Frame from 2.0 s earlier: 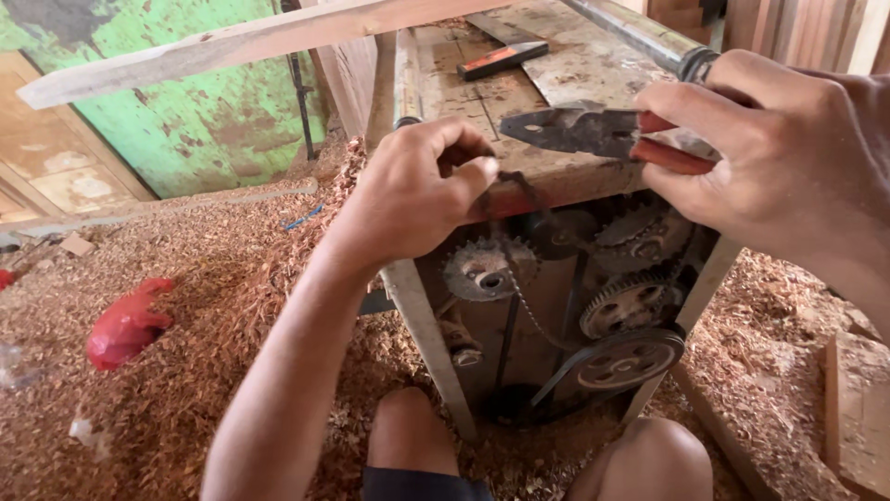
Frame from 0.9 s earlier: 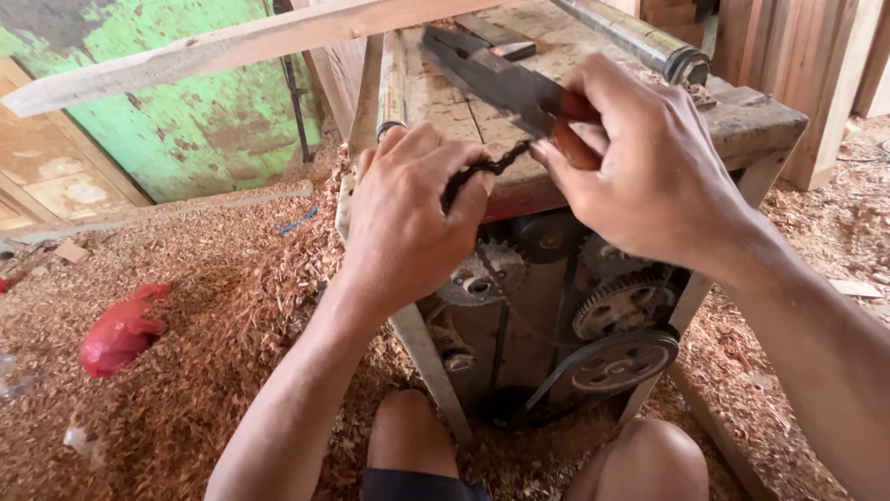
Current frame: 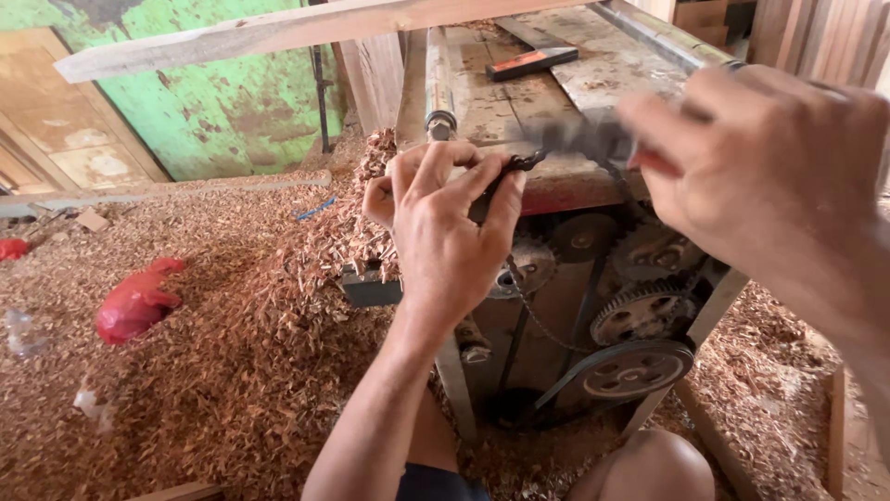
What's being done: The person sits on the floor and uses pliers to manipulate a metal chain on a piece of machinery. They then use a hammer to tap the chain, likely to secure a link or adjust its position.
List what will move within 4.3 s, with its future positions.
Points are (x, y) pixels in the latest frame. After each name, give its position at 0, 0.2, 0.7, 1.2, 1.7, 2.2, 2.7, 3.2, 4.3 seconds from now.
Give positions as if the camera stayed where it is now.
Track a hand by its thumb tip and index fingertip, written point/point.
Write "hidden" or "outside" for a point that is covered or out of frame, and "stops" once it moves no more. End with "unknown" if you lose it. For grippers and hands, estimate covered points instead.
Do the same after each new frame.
red-handled pliers: (612, 142) (607, 129) (604, 147) (605, 141) (608, 126) (598, 105) (601, 90) (598, 112) (545, 167)
dark metal roller chain: (528, 161) (523, 165) (519, 171) (519, 171) (523, 173) (527, 175) (527, 173) (528, 179) (507, 248)
right hand: (652, 146)/(648, 116) (653, 144)/(652, 121) (659, 140)/(651, 121) (640, 130)/(637, 105) (630, 109)/(631, 83) (613, 87)/(615, 67) (613, 78)/(622, 65) (625, 121)/(613, 78) (533, 202)/(540, 197)

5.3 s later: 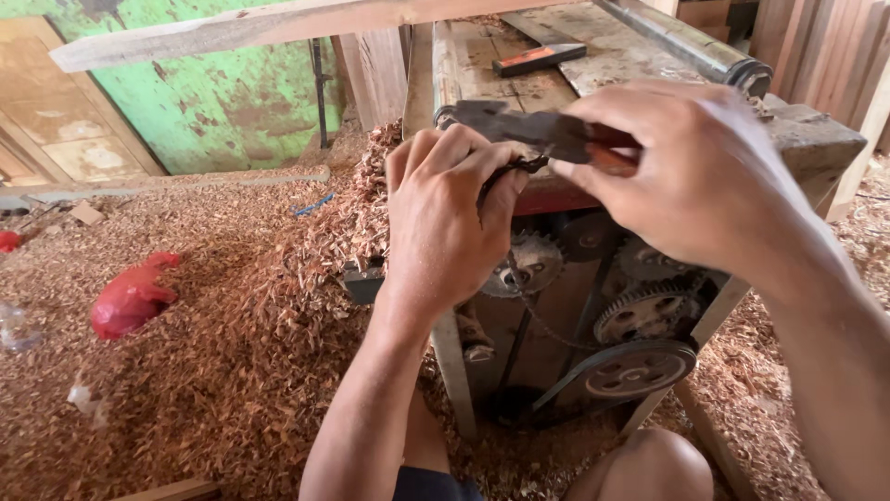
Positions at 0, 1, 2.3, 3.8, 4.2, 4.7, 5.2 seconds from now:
red-handled pliers: (559, 136) (635, 98) (631, 109) (631, 159) (629, 157) (635, 88) (641, 84)
left hand: (515, 174)/(514, 153) (518, 183)/(502, 166) stops
right hand: (574, 149)/(565, 131) (650, 79)/(690, 115) (656, 84)/(680, 104) (675, 144)/(680, 147) (685, 138)/(690, 144) (669, 79)/(701, 117) (659, 71)/(696, 112)

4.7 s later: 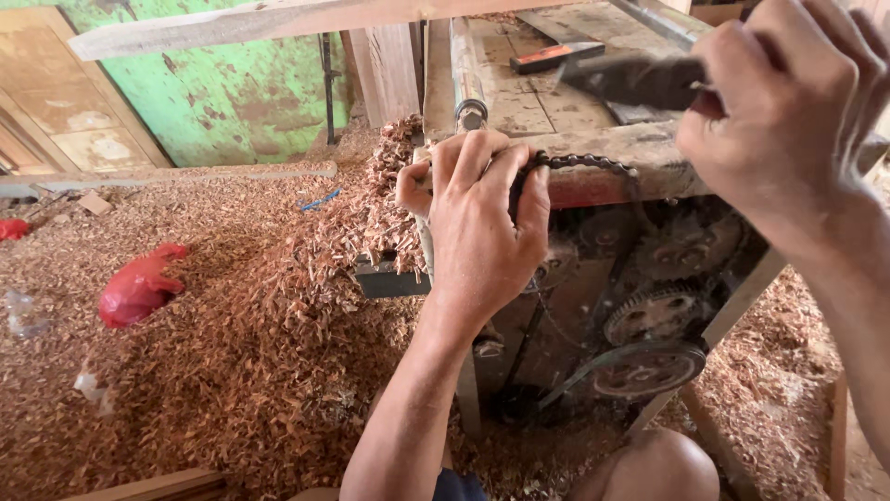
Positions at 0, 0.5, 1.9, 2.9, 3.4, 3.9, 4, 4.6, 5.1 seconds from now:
red-handled pliers: (661, 82) (666, 79) (666, 78) (636, 119) (634, 120) (646, 112) (681, 82) (616, 206) (593, 294)
dark metal roller chain: (553, 161) (557, 162) (563, 164) (560, 161) (560, 163) (564, 161) (565, 162) (556, 214) (550, 301)
left hand: (540, 176)/(525, 154) (539, 177)/(526, 157) (541, 173)/(527, 156) (543, 175)/(530, 156) (543, 171)/(527, 157) (543, 173)/(527, 155) (543, 167)/(525, 151) (556, 225)/(557, 219) (545, 315)/(542, 296)
right hand: (696, 73)/(727, 113) (685, 66)/(722, 108) (701, 64)/(721, 110) (697, 60)/(711, 94) (682, 61)/(722, 104) (713, 52)/(728, 81) (730, 66)/(740, 90) (579, 246)/(573, 244) (566, 320)/(565, 305)

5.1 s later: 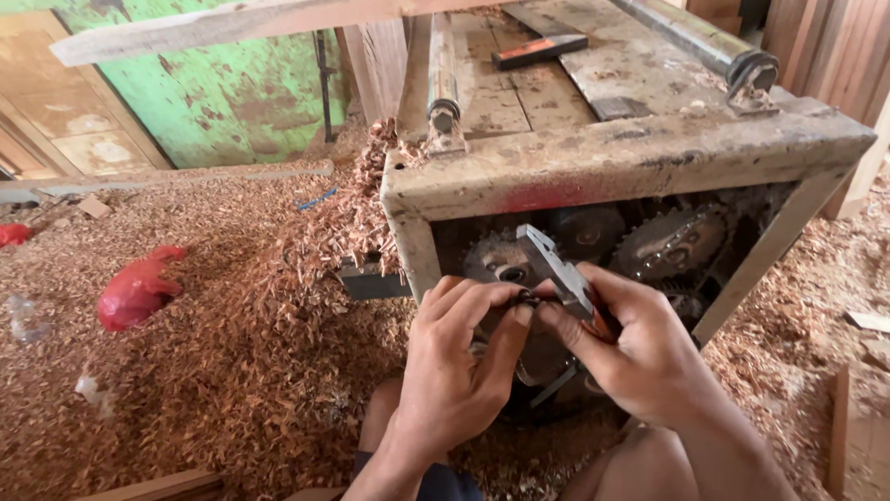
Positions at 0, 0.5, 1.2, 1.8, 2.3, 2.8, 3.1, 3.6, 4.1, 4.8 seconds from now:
red-handled pliers: (573, 289) (573, 297) (564, 314) (564, 315) (572, 309) (578, 305) (582, 306) (577, 327) (691, 305) (591, 348)
dark metal roller chain: (528, 298) (536, 321) (539, 342) (534, 336) (548, 339) (552, 331) (558, 332) (558, 355) (546, 326) (532, 330)
left hand: (520, 313)/(517, 294) (522, 331)/(528, 324) (521, 350)/(525, 347) (521, 345)/(521, 332) (525, 336)/(523, 325) (530, 330)/(523, 326) (532, 330)/(533, 319) (545, 338)/(546, 322) (519, 330)/(531, 329) (521, 338)/(520, 332)
right hand: (547, 317)/(546, 301) (552, 333)/(550, 325) (559, 349)/(567, 329) (557, 350)/(567, 324) (572, 345)/(563, 301) (579, 337)/(564, 299) (582, 331)/(571, 302) (574, 349)/(565, 306) (631, 327)/(617, 326) (550, 346)/(545, 327)

